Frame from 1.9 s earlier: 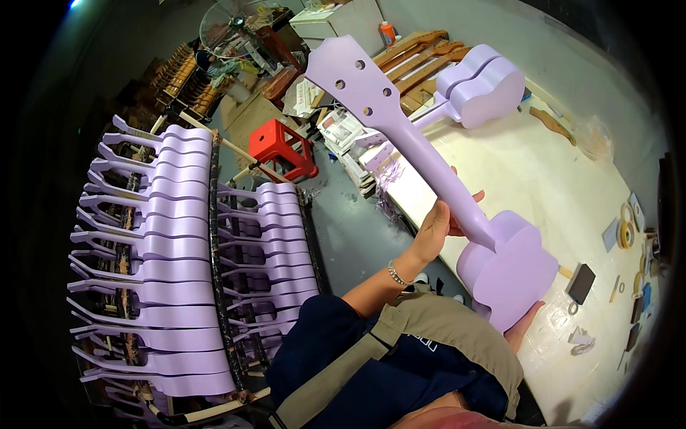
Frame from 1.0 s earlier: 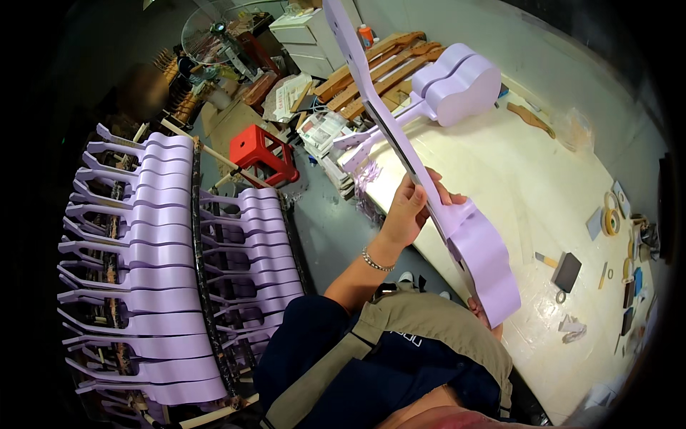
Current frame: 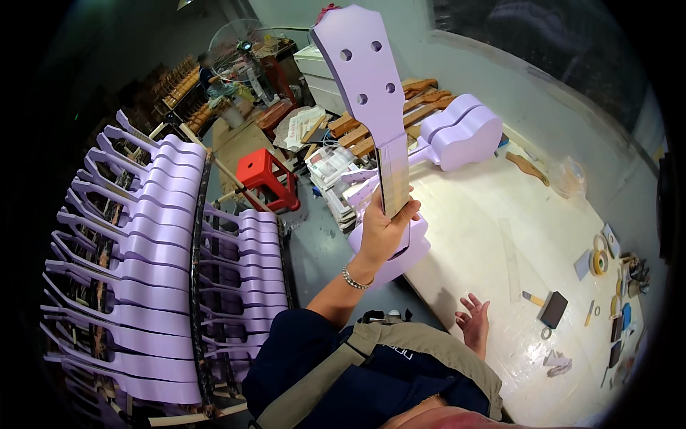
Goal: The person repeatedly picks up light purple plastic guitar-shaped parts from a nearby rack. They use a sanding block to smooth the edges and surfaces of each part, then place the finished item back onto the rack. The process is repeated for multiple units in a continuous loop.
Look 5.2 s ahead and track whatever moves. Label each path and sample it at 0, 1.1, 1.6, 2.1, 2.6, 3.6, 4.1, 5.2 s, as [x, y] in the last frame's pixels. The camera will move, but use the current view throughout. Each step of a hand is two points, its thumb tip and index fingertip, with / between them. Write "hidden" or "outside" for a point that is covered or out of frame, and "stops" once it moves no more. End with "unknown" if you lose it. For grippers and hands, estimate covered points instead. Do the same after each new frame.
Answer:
light purple ukulele: [393, 204] [497, 224] [504, 231] [500, 235] [517, 251] [510, 246] [486, 299] [480, 316]
purple masking tape strip: hidden hidden hidden [485, 237] [435, 257] [365, 220] hidden hidden
left hand: [418, 204]/[408, 187] [497, 206]/[495, 194] [510, 216]/[506, 206] [482, 243]/[475, 239] [398, 231]/[400, 233] [366, 227]/[365, 226] [372, 223]/[349, 226] [487, 303]/[480, 281]
right hand: [490, 300]/[471, 294] [539, 212]/[507, 177] [547, 229]/[507, 187] [544, 228]/[512, 185] [534, 221]/[532, 197] [518, 237]/[557, 225] [487, 296]/[495, 276] [528, 295]/[531, 297]

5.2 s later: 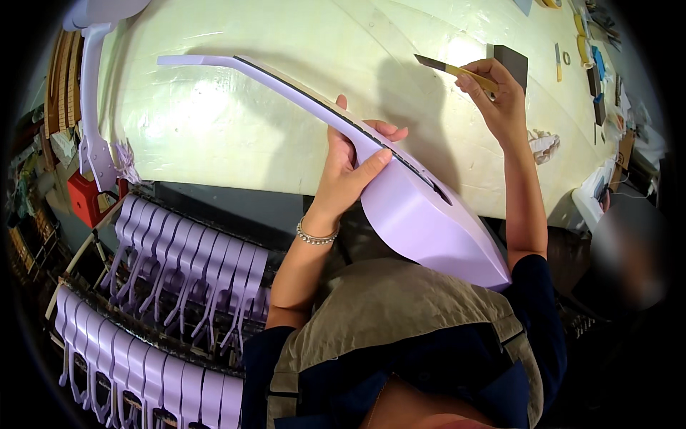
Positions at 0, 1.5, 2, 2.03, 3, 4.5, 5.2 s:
light purple ukulele: [386, 172] [374, 156] stops
yellow-handled scraper knife: [452, 71] [406, 117] [377, 129] [377, 129] hidden hidden hidden
left hand: [384, 147]/[344, 97] [336, 88]/[351, 103] [331, 85]/[352, 102] [331, 85]/[352, 101] [332, 85]/[359, 109] [332, 84]/[352, 98] [331, 83]/[352, 101]
right hand: [458, 78]/[464, 77] [413, 124]/[402, 121] [404, 122]/[396, 119] [404, 122]/[396, 119] [388, 114]/[382, 110] [426, 134]/[417, 133] [428, 139]/[422, 137]

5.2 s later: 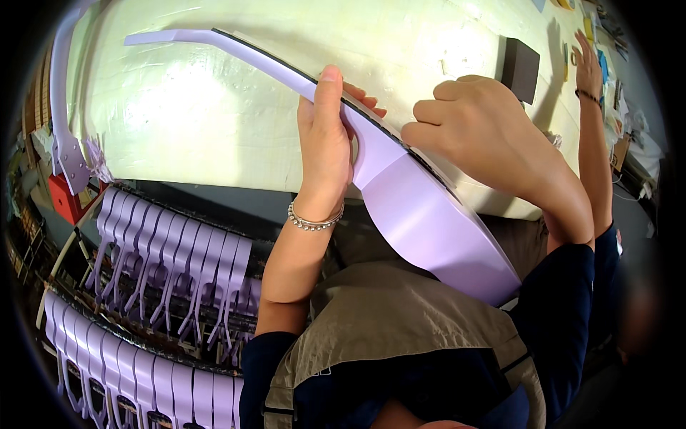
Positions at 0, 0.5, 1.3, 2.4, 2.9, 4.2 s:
yellow-handled scraper knife: hidden hidden hidden [476, 149] [496, 83] [424, 97]
clear plastic fretboard cover strip: hidden hidden hidden [359, 84] [400, 14] [400, 14]
left hand: [326, 66]/[349, 87] [325, 65]/[348, 89] [324, 66]/[347, 87] [351, 90]/[340, 76] [293, 71]/[295, 54] [324, 115]/[349, 81]
right hand: [437, 136]/[431, 134] [442, 141]/[437, 139] [436, 134]/[426, 131] [452, 161]/[440, 149] [488, 62]/[465, 37] [402, 109]/[386, 107]

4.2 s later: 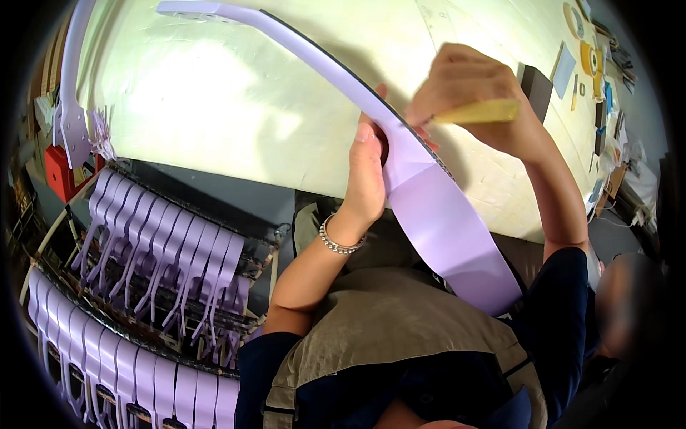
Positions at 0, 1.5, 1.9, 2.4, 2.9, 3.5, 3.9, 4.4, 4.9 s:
dark sanding block with blue edge: [536, 92] [499, 118] [475, 148] [463, 138] [420, 100] [399, 82] [328, 29] [322, 24] [376, 66]
yellow-handled scraper knife: [469, 114] [470, 22] stops
left hand: [360, 116]/[379, 87] [341, 99]/[371, 85] [360, 104]/[378, 89] [352, 103]/[384, 87] [358, 104]/[393, 86] [366, 107]/[413, 105] [368, 111]/[396, 95] stops
right hand: [435, 122]/[424, 118] [499, 149]/[498, 79] [471, 167]/[466, 121] [455, 151]/[453, 106] [427, 99]/[414, 64] [389, 64]/[385, 30] [309, 4]/outside outside [362, 44]/[358, 18]

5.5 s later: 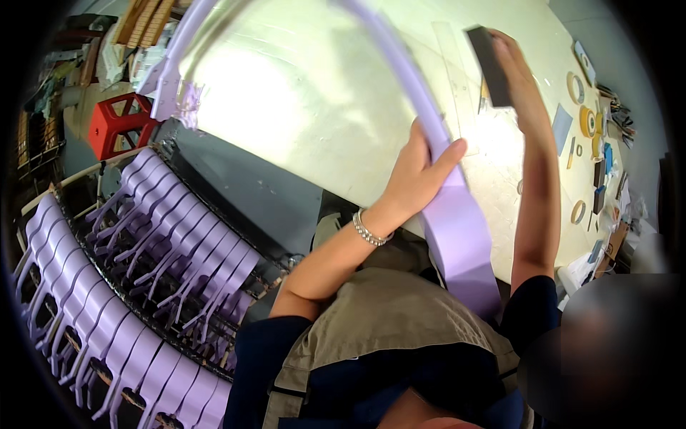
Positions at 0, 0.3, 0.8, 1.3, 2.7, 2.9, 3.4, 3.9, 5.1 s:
light purple ukulele: [448, 182] [544, 104] [405, 82] [450, 116] [442, 106] stops
dark sanding block with blue edge: [490, 66] [613, 191] [480, 222] [462, 220] [457, 154] [447, 126] [448, 125] [448, 123] [518, 181]
left hand: [464, 143]/[444, 118] [598, 168]/[611, 131] [434, 124]/[440, 128] [482, 69]/[491, 31] [483, 52]/[459, 26] [480, 45]/[461, 23] [478, 39]/[458, 20] [474, 36]/[457, 19] [457, 49]/[456, 28]
right hand: [501, 40]/[486, 31] [652, 198]/[632, 151] [492, 218]/[496, 199] [465, 222]/[473, 203] [460, 142]/[468, 126] [455, 113]/[462, 97] [454, 109]/[462, 93] [456, 114]/[459, 96] [486, 184]/[505, 161]

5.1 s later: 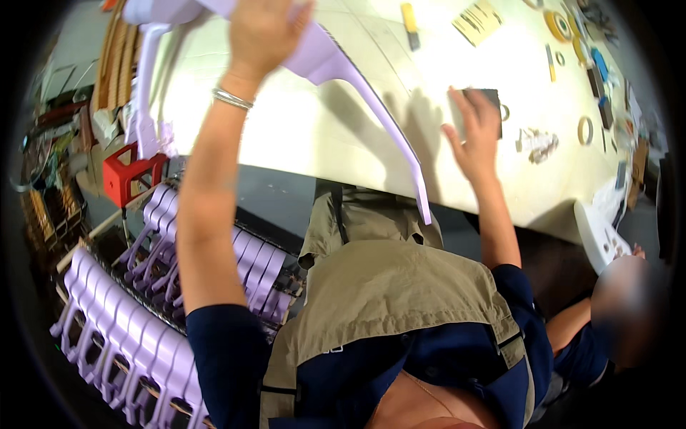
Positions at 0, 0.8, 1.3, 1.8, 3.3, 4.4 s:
light purple ukulele: [327, 62] [212, 238] [271, 302] [288, 289] hidden hidden
left hand: [316, 6]/outside [230, 223]/[209, 217] [265, 290]/[262, 289] [289, 287]/[286, 291] [190, 148]/[200, 136] [137, 72]/[164, 47]
right hand: [443, 123]/[453, 91] [263, 154]/[265, 175] [265, 224]/[276, 221] [306, 227]/[315, 222] [335, 213]/[332, 205] [357, 165]/[353, 157]

